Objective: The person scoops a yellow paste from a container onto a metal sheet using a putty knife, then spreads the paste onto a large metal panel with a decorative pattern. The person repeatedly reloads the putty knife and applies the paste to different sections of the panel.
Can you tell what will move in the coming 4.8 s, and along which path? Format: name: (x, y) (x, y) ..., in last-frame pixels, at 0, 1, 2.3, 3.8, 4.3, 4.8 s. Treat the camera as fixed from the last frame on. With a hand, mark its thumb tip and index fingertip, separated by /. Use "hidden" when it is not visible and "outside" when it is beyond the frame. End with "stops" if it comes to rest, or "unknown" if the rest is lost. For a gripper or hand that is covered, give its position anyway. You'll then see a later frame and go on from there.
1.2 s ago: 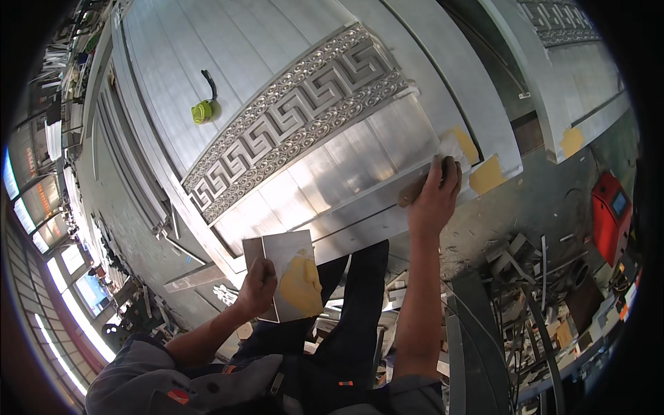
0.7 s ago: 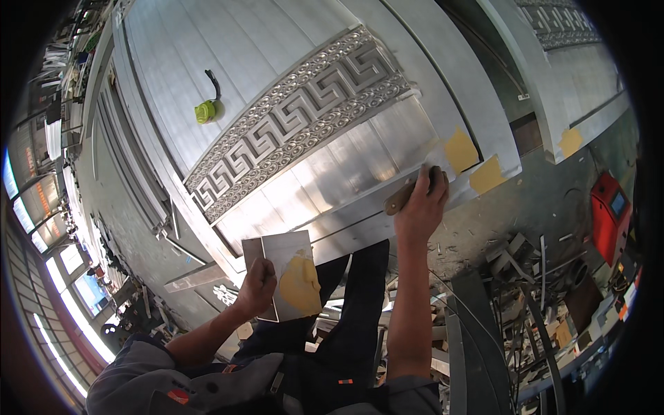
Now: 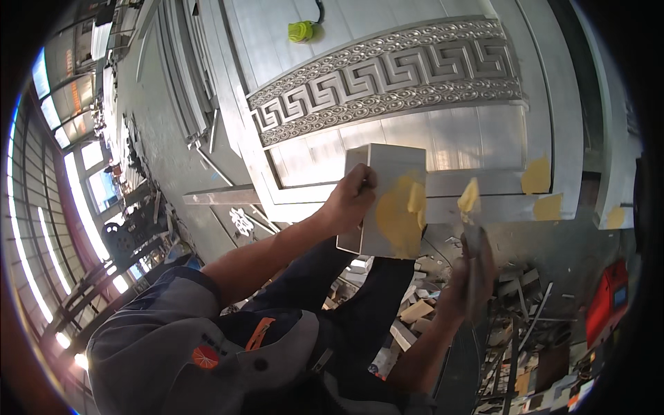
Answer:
putty knife with wooden handle: (473, 239) (433, 280) (544, 215) (570, 211) (566, 189) (477, 226)
metal sheet palette with yellow paste: (385, 201) (392, 246) (350, 224) (347, 225) (348, 229) (336, 230)
left hand: (370, 192)/(372, 186) (388, 217)/(395, 217) (327, 212)/(334, 211) (326, 212)/(333, 211) (326, 219)/(332, 218) (322, 223)/(327, 220)
right hand: (462, 261)/(480, 239) (423, 297)/(426, 286) (541, 209)/(546, 209) (571, 217)/(575, 211) (566, 197)/(570, 189) (490, 236)/(489, 225)

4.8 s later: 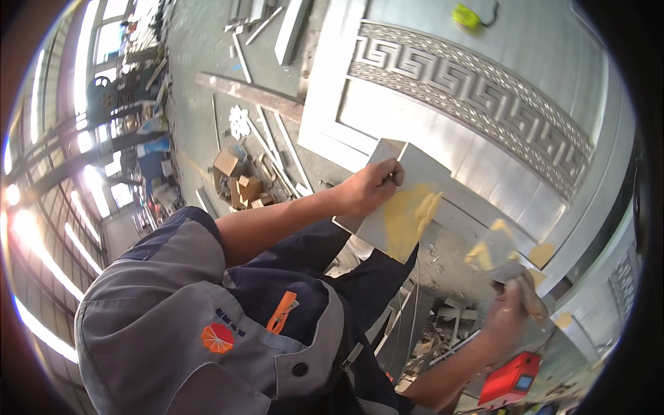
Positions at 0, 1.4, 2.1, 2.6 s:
putty knife with wooden handle: (507, 268) (345, 133) (359, 129) (374, 136)
metal sheet palette with yellow paste: (398, 199) (296, 198) (337, 220) (345, 220)
left hand: (388, 185)/(395, 185) (287, 194)/(290, 193) (330, 217)/(331, 220) (336, 217)/(339, 219)
right hand: (513, 281)/(515, 273) (345, 143)/(344, 128) (369, 136)/(354, 130) (384, 143)/(371, 138)

